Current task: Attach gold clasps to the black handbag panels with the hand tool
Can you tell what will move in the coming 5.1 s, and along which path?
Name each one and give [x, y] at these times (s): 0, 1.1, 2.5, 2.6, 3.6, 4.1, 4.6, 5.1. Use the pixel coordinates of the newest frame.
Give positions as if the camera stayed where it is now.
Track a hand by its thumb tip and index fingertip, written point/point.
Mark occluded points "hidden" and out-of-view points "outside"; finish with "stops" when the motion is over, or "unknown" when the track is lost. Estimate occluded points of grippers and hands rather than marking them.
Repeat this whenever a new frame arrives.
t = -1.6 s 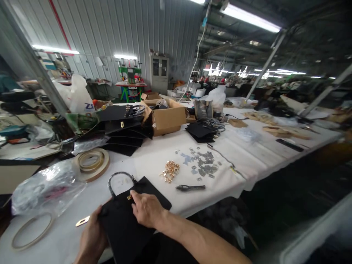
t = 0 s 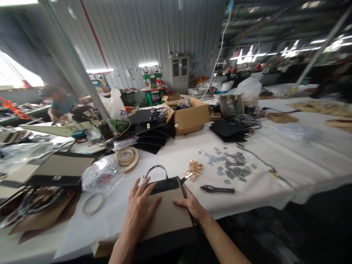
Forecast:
black hand tool: [217, 189] [217, 189] [217, 189] [217, 189] hidden [158, 173] [158, 173] [155, 174]
small silver backing plate: hidden [227, 180] [154, 194] [155, 193] hidden [157, 193] stops
left hand: [157, 196]/[156, 184] [162, 192]/[162, 188] [162, 197]/[157, 189] [162, 197]/[157, 189] [159, 196]/[160, 192] [158, 195]/[157, 192] stops
right hand: [176, 200]/[176, 182] [229, 182]/[227, 182] [158, 191]/[157, 192] [158, 191]/[157, 193] unknown

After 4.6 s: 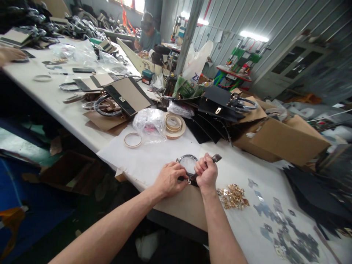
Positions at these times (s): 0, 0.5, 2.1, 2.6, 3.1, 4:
black hand tool: [206, 168] [201, 165] [197, 173] [208, 187] [206, 183] [203, 176]
right hand: [205, 153]/[207, 164] [198, 151]/[202, 162] [193, 166]/[199, 175] [205, 179]/[207, 192] unknown

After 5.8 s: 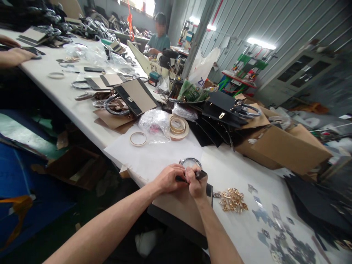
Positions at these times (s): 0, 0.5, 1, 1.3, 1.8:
left hand: [189, 185]/[188, 183] [189, 193]/[190, 182] [188, 192]/[188, 180] [189, 195]/[189, 177] [190, 196]/[189, 180]

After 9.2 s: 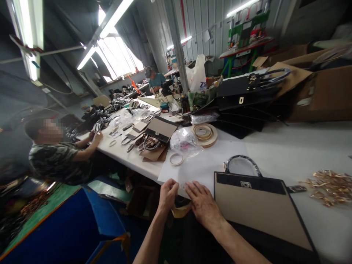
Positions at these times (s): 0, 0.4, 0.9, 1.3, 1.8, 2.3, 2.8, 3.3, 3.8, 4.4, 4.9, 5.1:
long yellowish tape backing strip: [180, 210] [190, 208] [187, 207] [185, 206] [182, 205] [182, 203] [182, 202] [181, 200] [183, 202] stops
small pale adhesive patch: hidden [197, 183] [218, 186] [235, 188] [259, 192] [245, 186] [246, 185] [247, 184] [247, 186] [247, 187] [245, 185] [248, 185]
left hand: [179, 182]/[176, 190] [194, 182]/[194, 188] [219, 206]/[215, 210] [229, 216]/[226, 224] [178, 179]/[179, 178] [178, 197]/[180, 193] [184, 194]/[186, 189] [185, 195]/[185, 190] [186, 195]/[187, 193] [185, 194]/[186, 191] [182, 194]/[182, 190] [184, 194]/[182, 190]
right hand: [195, 202]/[183, 188] [206, 186]/[202, 181] [219, 206]/[215, 204] [233, 219]/[232, 221] [258, 193]/[257, 187] [243, 184]/[248, 188] [242, 180]/[245, 185] [248, 183]/[248, 181] [248, 183]/[250, 185] [250, 183]/[252, 187] [243, 184]/[246, 174] [244, 182]/[246, 177]

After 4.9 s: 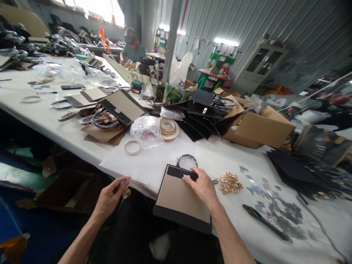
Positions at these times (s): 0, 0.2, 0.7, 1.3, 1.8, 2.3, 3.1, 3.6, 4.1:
long yellowish tape backing strip: [127, 192] [128, 193] [129, 188] [107, 180] [120, 148] [104, 158] [113, 204] hidden hidden
small pale adhesive patch: [186, 178] [189, 178] [191, 178] hidden hidden hidden hidden hidden [182, 185]
black and beige handbag panel with handle: [122, 108] [122, 108] [122, 108] [122, 108] [123, 108] [121, 92] [165, 171] [158, 180] [152, 177]
left hand: [127, 184]/[128, 179] [129, 184]/[129, 179] [128, 175]/[126, 170] [110, 149]/[107, 145] [124, 116]/[126, 119] [110, 99]/[107, 108] [144, 176]/[133, 184] [129, 193]/[138, 176] [142, 212]/[152, 186]
right hand: [185, 177]/[189, 169] [187, 176]/[188, 172] [194, 173]/[190, 170] unknown

